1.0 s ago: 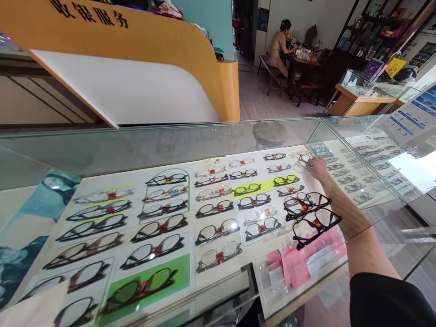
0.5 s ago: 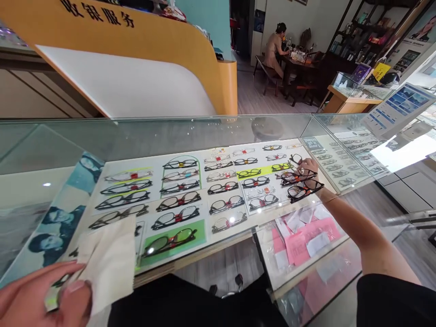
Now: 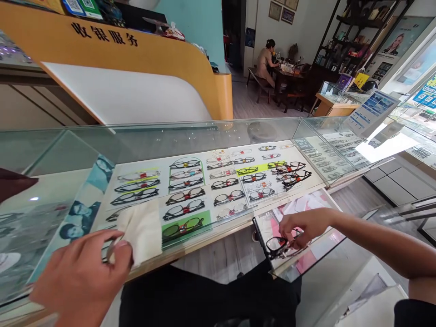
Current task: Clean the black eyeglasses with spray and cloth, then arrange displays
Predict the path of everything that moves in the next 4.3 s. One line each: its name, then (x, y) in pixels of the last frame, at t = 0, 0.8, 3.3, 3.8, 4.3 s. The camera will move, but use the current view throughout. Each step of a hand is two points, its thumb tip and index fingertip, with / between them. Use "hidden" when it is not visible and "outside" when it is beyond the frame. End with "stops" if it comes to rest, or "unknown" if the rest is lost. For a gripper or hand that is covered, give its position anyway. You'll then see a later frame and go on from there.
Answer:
black eyeglasses with red tag: (283, 245) (279, 153) (278, 149) stops
thin light-framed eyeglasses: (285, 145) hidden (283, 147) (288, 148) (281, 184)
right hand: (296, 245)/(296, 242) (285, 156)/(283, 157) (285, 150)/(283, 150) (290, 152)/(288, 147) (272, 190)/(271, 182)

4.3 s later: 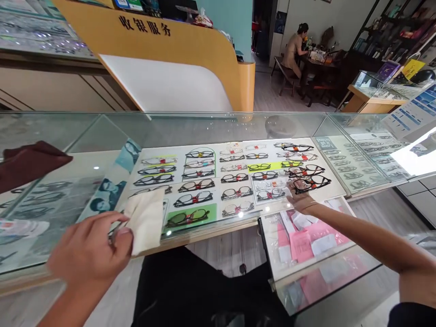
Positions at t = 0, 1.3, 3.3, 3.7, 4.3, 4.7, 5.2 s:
thin light-framed eyeglasses: (293, 188) (293, 139) stops
black round eyeglasses with orange tag: hidden hidden hidden hidden (272, 185) (270, 186) (268, 193)
left hand: (119, 228)/(123, 221) (117, 216)/(121, 218) (106, 218)/(110, 221) stops
right hand: (283, 193)/(283, 184) (294, 133)/(293, 141) unknown

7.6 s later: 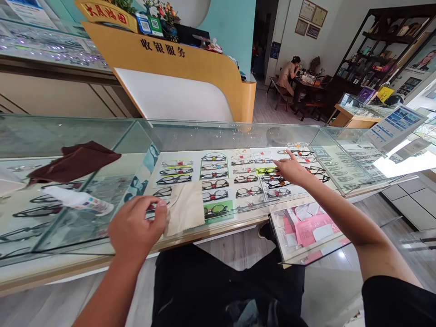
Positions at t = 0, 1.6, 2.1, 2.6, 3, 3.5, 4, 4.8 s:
slim black eyeglasses: hidden hidden hidden (300, 204) (292, 193) (271, 154) stops

